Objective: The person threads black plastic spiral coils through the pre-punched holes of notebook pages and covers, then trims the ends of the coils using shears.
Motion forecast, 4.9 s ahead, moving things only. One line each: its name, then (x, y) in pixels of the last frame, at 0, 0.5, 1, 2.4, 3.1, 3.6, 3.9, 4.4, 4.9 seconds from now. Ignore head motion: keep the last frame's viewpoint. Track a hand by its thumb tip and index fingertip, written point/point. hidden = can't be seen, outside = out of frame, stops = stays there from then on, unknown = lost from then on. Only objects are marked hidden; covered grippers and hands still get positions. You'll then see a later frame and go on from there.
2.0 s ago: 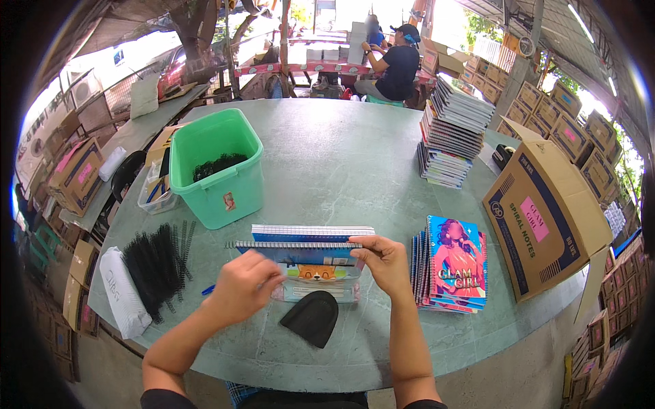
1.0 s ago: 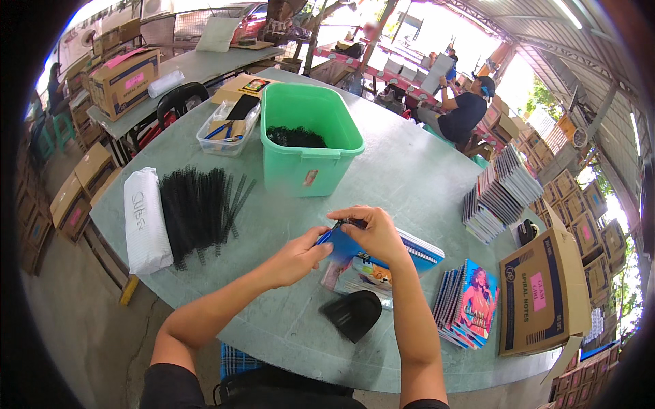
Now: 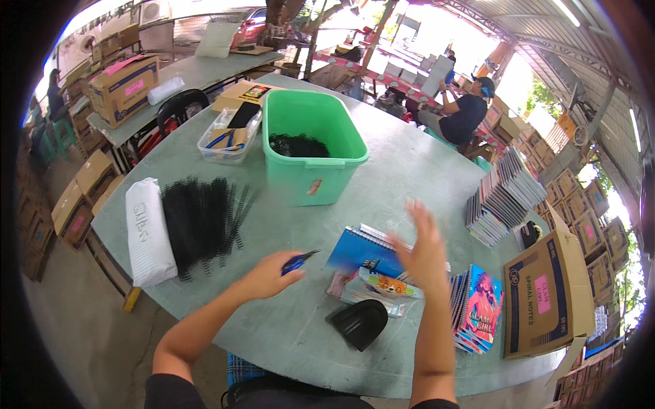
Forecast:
blue-handled cutting shears: (297, 262) (286, 275) stops
blue and pink Glam Girl notebook: (370, 257) (529, 248) (473, 305) outside (457, 351) (475, 352) (475, 351) (476, 351) (468, 351)
stack of spiral-bound Glam Girl notebooks: (477, 309) (477, 309) (477, 309) (445, 402) (478, 333) (494, 333) (490, 336) (492, 334) (485, 333)
left hand: (300, 273)/(298, 255) (282, 284)/(277, 262) (278, 284)/(276, 263) (464, 383)/(441, 375) (484, 284)/(483, 296) (494, 297)/(489, 293) (502, 324)/(498, 294) (492, 307)/(493, 286) (462, 340)/(485, 283)
right hand: (388, 234)/(402, 200) (533, 277)/(540, 269) (495, 319)/(493, 310) outside (454, 364)/(474, 350) (478, 365)/(517, 345) (472, 360)/(503, 339) (475, 363)/(518, 340) (472, 362)/(514, 343)

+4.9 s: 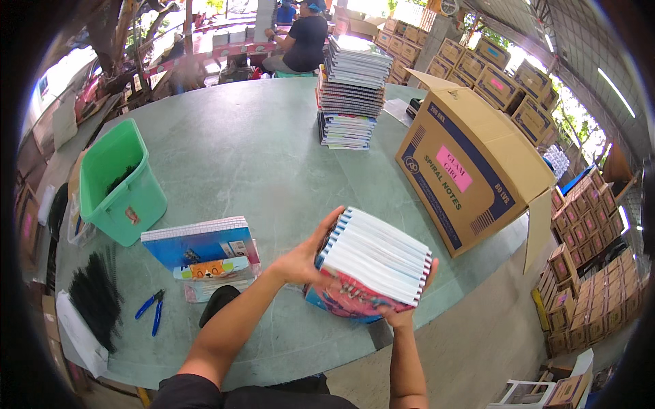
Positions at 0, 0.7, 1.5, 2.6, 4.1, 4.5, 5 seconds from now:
blue and pink Glam Girl notebook: (355, 300) (368, 227) (374, 222) stops
stack of spiral-bound Glam Girl notebooks: (372, 265) (363, 233) (366, 229) stops
blue and pink Glam Girl notebook: (199, 246) (199, 246) (199, 246) (199, 246) (193, 248) (210, 254) (212, 243)
black plastic spiral coil: hidden hidden hidden hidden (151, 338) (141, 326) (123, 294)
left hand: (341, 287)/(339, 203) (341, 192)/(333, 202) (127, 264)/(123, 260) (62, 298)/(65, 284) (138, 286)/(148, 286) (132, 278)/(142, 280) (132, 259)/(137, 255)
right hand: (376, 308)/(436, 252) (385, 203)/(376, 209) (255, 202)/(259, 189) (286, 313)/(287, 293) (172, 244)/(164, 227) (182, 280)/(169, 276) (154, 254)/(166, 246)

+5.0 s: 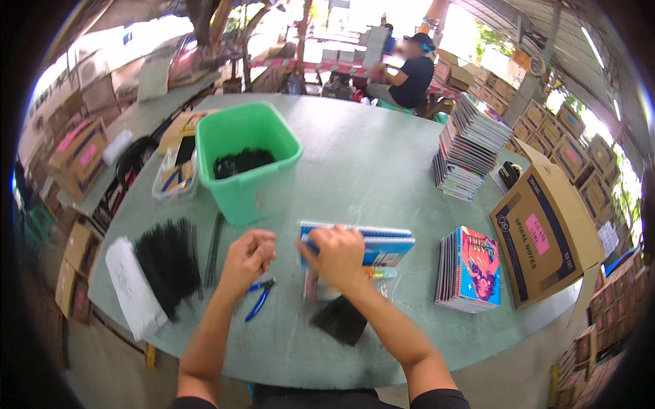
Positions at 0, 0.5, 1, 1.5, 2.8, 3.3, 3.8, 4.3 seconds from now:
black plastic spiral coil: (242, 274) (266, 259) (251, 254) (265, 254) (307, 240) (316, 244) (317, 243) (341, 242)
black rounded rubber pad: (340, 321) (340, 321) (340, 321) (340, 321) (276, 246) (277, 236) (278, 240) (303, 251)
left hand: (272, 243)/(274, 240) (302, 237)/(298, 241) (291, 241)/(283, 236) (289, 248)/(287, 259) (296, 263)/(291, 242) (268, 240)/(259, 224) (291, 247)/(294, 235) (308, 252)/(313, 236)
right hand: (299, 246)/(316, 242) (311, 239)/(315, 228) (311, 245)/(307, 233) (312, 252)/(304, 242) (342, 246)/(347, 244) (338, 248)/(340, 244) (338, 249)/(338, 242) (371, 249)/(373, 241)

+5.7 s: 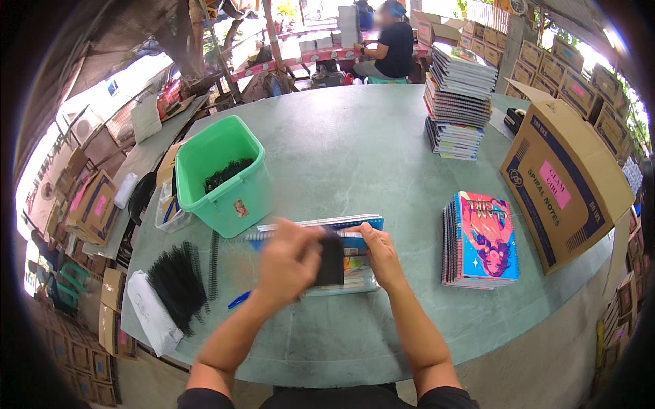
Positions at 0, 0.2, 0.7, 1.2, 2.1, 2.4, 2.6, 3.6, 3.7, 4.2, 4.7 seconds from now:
blue-handled cutting shears: (241, 300) (241, 300) (241, 300) (241, 300) (241, 300) (257, 300) (247, 272) (251, 257) (251, 255) (258, 273) (257, 271)
blue and pink Glam Girl notebook: (327, 243) (347, 242) (304, 254) (309, 255) (322, 254) (310, 252) (303, 252) (308, 251) (306, 250) (299, 247) (388, 187)
black plastic spiral coil: (307, 235) (304, 238) (296, 246) (302, 246) (316, 247) (302, 246) (301, 240) (313, 243) (312, 241) (301, 233) (420, 149)
black rounded rubber pad: (321, 259) (306, 234) (352, 312) (344, 316) stops
left hand: (316, 249)/(317, 237) (301, 231)/(299, 216) (353, 295)/(353, 277) (348, 247)/(343, 236) (304, 301)/(300, 277) (263, 306)/(262, 293) (268, 284)/(272, 268) (264, 266)/(254, 264) (262, 266)/(253, 263) (266, 281)/(261, 267) (262, 278)/(250, 263)
right hand: (366, 222)/(340, 234) (366, 221)/(341, 233) (346, 245)/(337, 237) (355, 249)/(353, 241) (356, 256)/(357, 238) (283, 261)/(282, 241) (267, 243)/(257, 230) (269, 243)/(268, 234) (268, 244)/(265, 235) (288, 226)/(281, 188) (436, 196)/(439, 181)

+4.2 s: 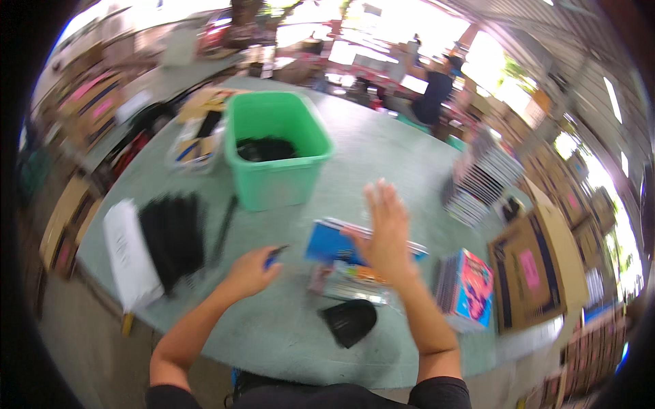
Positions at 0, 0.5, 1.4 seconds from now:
blue-handled cutting shears: (273, 257) (260, 252) (246, 262)
blue and pink Glam Girl notebook: (353, 248) (459, 230) (476, 287)
black plastic spiral coil: (360, 237) (484, 214) (455, 279)
left hand: (281, 267)/(276, 251) (267, 261)/(259, 242) (209, 255)/(201, 250)
right hand: (348, 226)/(359, 192) (477, 247)/(484, 238) (453, 270)/(461, 272)

